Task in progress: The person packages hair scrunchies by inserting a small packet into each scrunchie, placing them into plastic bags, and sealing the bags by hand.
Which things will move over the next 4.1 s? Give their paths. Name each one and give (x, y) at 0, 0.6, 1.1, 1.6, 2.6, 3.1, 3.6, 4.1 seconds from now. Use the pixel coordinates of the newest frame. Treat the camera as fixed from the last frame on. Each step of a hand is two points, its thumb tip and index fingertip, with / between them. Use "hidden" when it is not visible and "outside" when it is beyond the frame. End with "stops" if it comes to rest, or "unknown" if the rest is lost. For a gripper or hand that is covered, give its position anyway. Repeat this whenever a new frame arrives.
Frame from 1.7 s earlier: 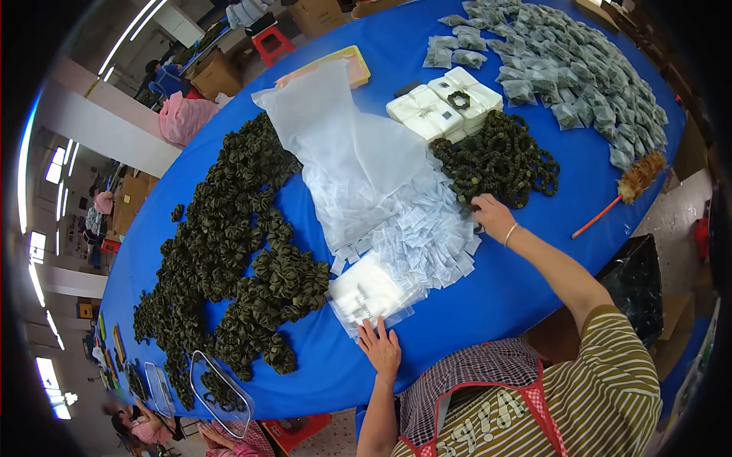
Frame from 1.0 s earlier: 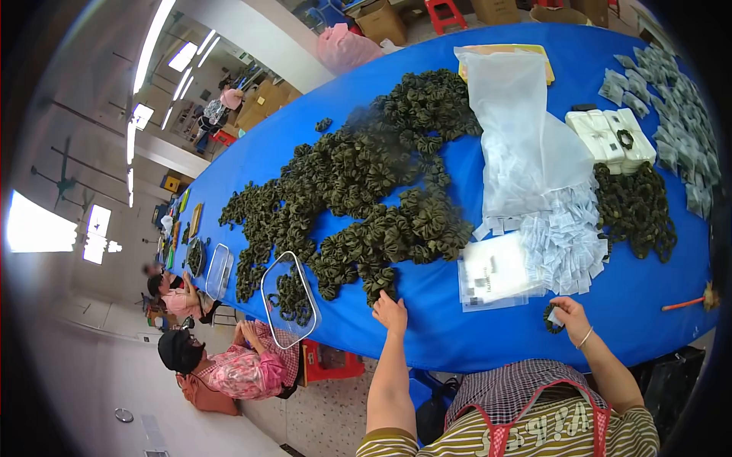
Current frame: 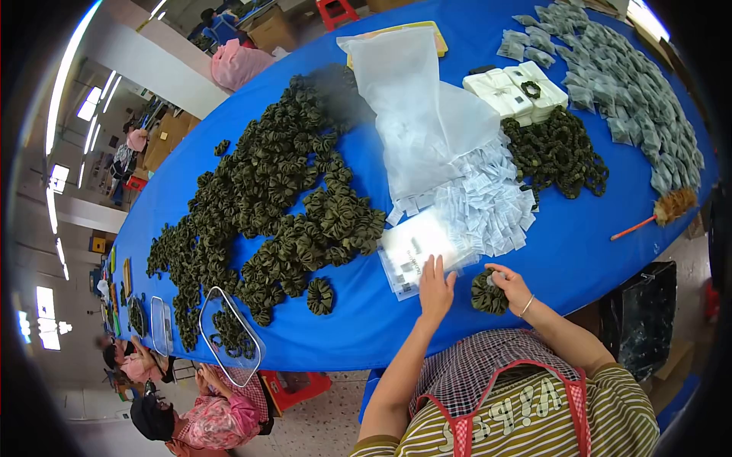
large olive scrunchie: (488, 295) (452, 300) (449, 311) (462, 296) (479, 302) (474, 297) (467, 283) (459, 285)
clear plastic bag: (409, 265) (398, 290) (411, 300) (442, 274) (443, 260) (440, 265) (446, 264) (434, 267)
thin olive scrunchie: (487, 286) (446, 295) (446, 305) (455, 301) (473, 294) hidden hidden hidden
small white packet: (492, 279) (446, 291) (449, 301) (462, 280) (476, 290) hidden hidden hidden
left hand: (452, 276)/(444, 261) (432, 294)/(427, 288) (430, 298)/(430, 297) (437, 295)/(427, 287) (441, 278)/(439, 272) (453, 284)/(454, 280) (458, 288)/(448, 281) (451, 294)/(421, 287)
right hand: (492, 274)/(484, 268) (445, 290)/(437, 282) (446, 301)/(436, 286) (457, 280)/(458, 267) (470, 290)/(473, 272) (464, 280)/(472, 251) (469, 260)/(474, 248) (459, 266)/(469, 260)

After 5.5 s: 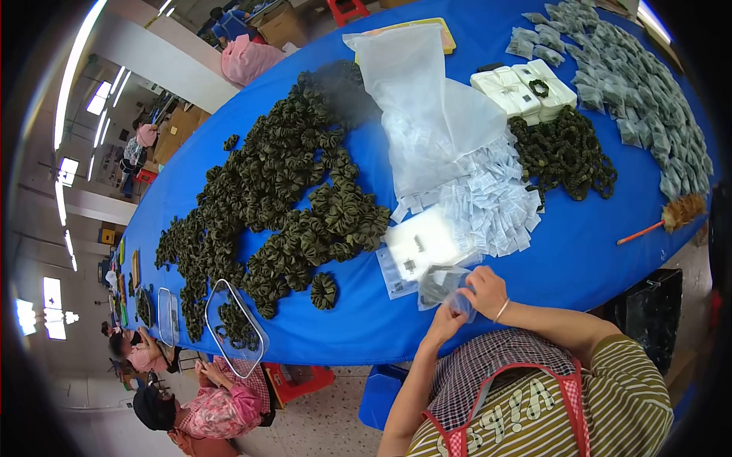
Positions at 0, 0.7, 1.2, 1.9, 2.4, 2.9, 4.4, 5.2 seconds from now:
large olive scrunchie: (438, 286) (442, 241) (437, 259) (437, 254) (439, 257) (434, 254) (450, 257) (451, 272)
clear plastic bag: (445, 290) (445, 251) (439, 264) (442, 264) (444, 266) (438, 265) (455, 270) (450, 275)
left hand: (467, 314)/(466, 300) (435, 280)/(418, 262) (444, 282)/(417, 273) (431, 282)/(435, 288) (434, 279)/(421, 278) (428, 280)/(426, 285) (424, 303)/(415, 288) (438, 287)/(440, 283)
right hand: (462, 286)/(466, 278) (470, 235)/(470, 233) (463, 270)/(458, 248) (469, 264)/(469, 248) (467, 272)/(466, 266) (468, 265)/(469, 262) (606, 303)/(606, 299) (475, 272)/(476, 276)

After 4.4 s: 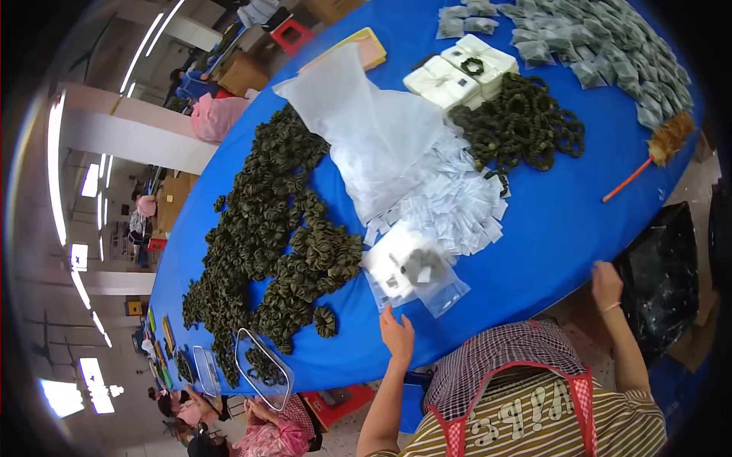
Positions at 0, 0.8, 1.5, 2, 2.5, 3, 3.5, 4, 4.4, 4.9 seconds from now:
large olive scrunchie: (422, 267) (427, 282) (433, 284) (433, 285) (429, 285) (432, 286) (433, 285) (519, 102) hidden hidden
clear plastic bag: (430, 279) (426, 283) (434, 283) (437, 281) (434, 284) (438, 285) (441, 283) (531, 101) (586, 77) (586, 77)
small white packet: (424, 274) hidden hidden hidden (432, 292) (437, 292) hidden hidden hidden hidden
left hand: (407, 316)/(394, 304) (412, 300)/(413, 296) (417, 304)/(424, 300) (415, 306)/(422, 305) (412, 305)/(423, 307) (416, 306)/(424, 308) (421, 301)/(426, 308) (423, 308)/(407, 299) (416, 280)/(404, 266) (408, 281)/(397, 270)
right hand: (599, 272)/(599, 268) (443, 279)/(446, 282) (448, 279)/(451, 284) (449, 283)/(450, 287) (442, 284)/(444, 287) (441, 276)/(446, 279) (436, 278)/(447, 264) (528, 139)/(523, 134) (460, 196)/(458, 192) (474, 187)/(475, 181)

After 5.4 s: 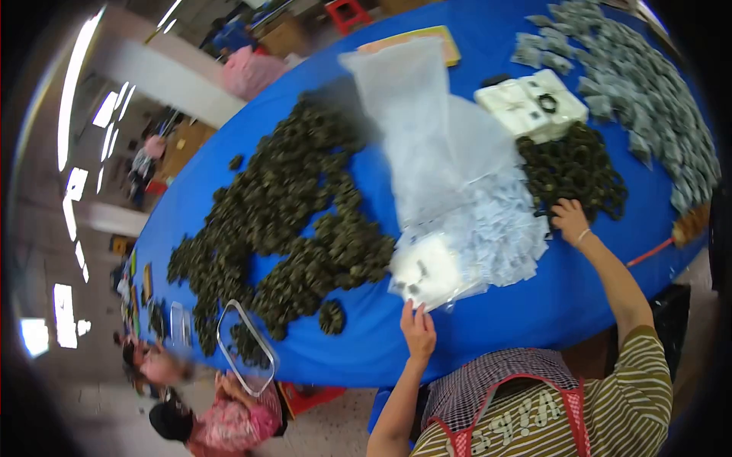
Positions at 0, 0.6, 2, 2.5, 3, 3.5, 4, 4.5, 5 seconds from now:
large olive scrunchie: (332, 316) (337, 313) (481, 321) (482, 316) (528, 316) (476, 326) (465, 335) (470, 342) (472, 338)
clear plastic bag: hidden hidden hidden (430, 289) (428, 315) (431, 333) stops
thin olive scrunchie: (557, 214) (517, 291) (475, 311) (479, 306) (526, 306) (471, 320) (458, 334) (462, 341) (467, 333)
small white packet: (524, 250) (518, 283) (478, 314) (482, 302) (531, 302) (471, 316) (460, 333) (464, 342) (467, 337)
left hand: (426, 315)/(420, 305) (346, 318)/(336, 316) (481, 313)/(480, 307) (457, 299)/(453, 300) (437, 320)/(438, 319) (440, 336)/(441, 333) (442, 334)/(438, 334) (448, 342)/(445, 339) (456, 346)/(451, 343)
right hand: (561, 226)/(558, 222) (518, 268)/(514, 269) (480, 310)/(475, 297) (483, 302)/(479, 291) (529, 303)/(525, 291) (475, 318)/(471, 306) (461, 333)/(455, 323) (464, 340)/(458, 331) (471, 338)/(466, 329)

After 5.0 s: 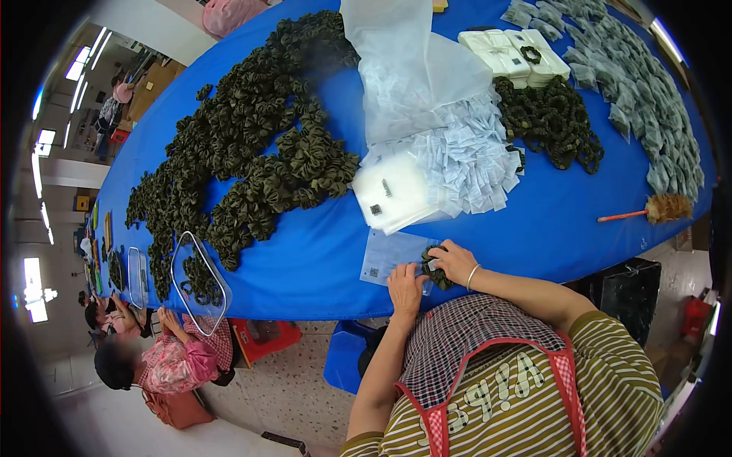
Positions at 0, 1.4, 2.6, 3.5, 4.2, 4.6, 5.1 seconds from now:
large olive scrunchie: (437, 266) (434, 263) (422, 222) (390, 204) (401, 195) (406, 199) (408, 210)
clear plastic bag: (396, 260) (409, 232) (413, 225) (398, 213) (406, 205) (413, 209) (415, 217)
small white packet: (432, 264) (430, 248) hidden (395, 200) (407, 193) (410, 199) (412, 209)
left hand: (420, 272)/(415, 268) (408, 261)/(399, 258) (440, 255)/(432, 241) (423, 248)/(416, 234) (401, 222)/(378, 218) (412, 233)/(421, 238) (413, 244)/(424, 248)
right hand: (437, 265)/(432, 255) (433, 246)/(437, 234) (423, 216)/(433, 200) (411, 223)/(409, 199) (432, 205)/(429, 191) (430, 242)/(428, 237) (420, 259)/(418, 257)

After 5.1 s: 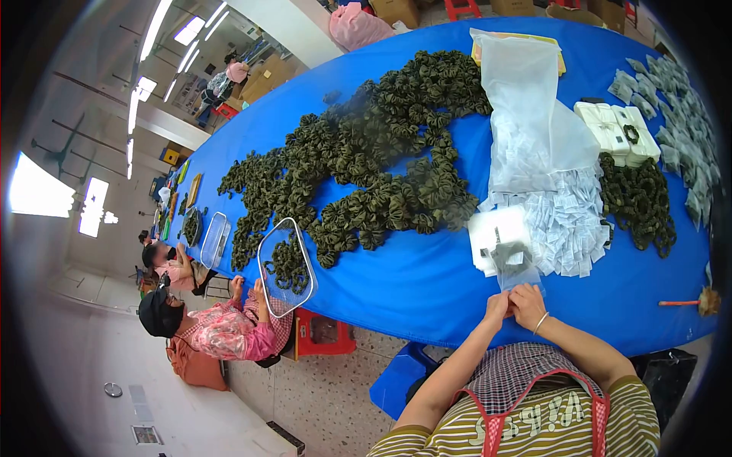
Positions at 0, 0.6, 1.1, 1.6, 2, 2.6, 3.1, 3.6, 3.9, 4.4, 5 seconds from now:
large olive scrunchie: (511, 258) (514, 258) (524, 260) (527, 264) (524, 273) (524, 283) (518, 284) (529, 292) (649, 148) hidden hidden
clear plastic bag: (516, 266) (516, 264) (526, 270) (530, 279) (523, 274) (524, 284) (520, 282) (532, 290) (649, 150) (673, 150) hidden
small white packet: (515, 258) hidden hidden (529, 264) (524, 277) (528, 287) (526, 290) (524, 294) hidden hidden hidden
left hand: (507, 290)/(515, 296) (510, 290)/(513, 296) (522, 289)/(519, 294) (512, 293)/(515, 283) (510, 291)/(510, 293) (508, 289)/(505, 297) (504, 289)/(500, 283) (505, 287)/(498, 281) (498, 283)/(494, 279) stops
right hand: (512, 304)/(511, 301) (517, 302)/(518, 301) (661, 378)/(662, 375) (577, 306)/(570, 294) (542, 285)/(544, 287) (542, 279)/(545, 281) (526, 303)/(526, 284) (538, 284)/(541, 283) (636, 188)/(634, 187) (560, 225)/(560, 219) (631, 218)/(630, 213)

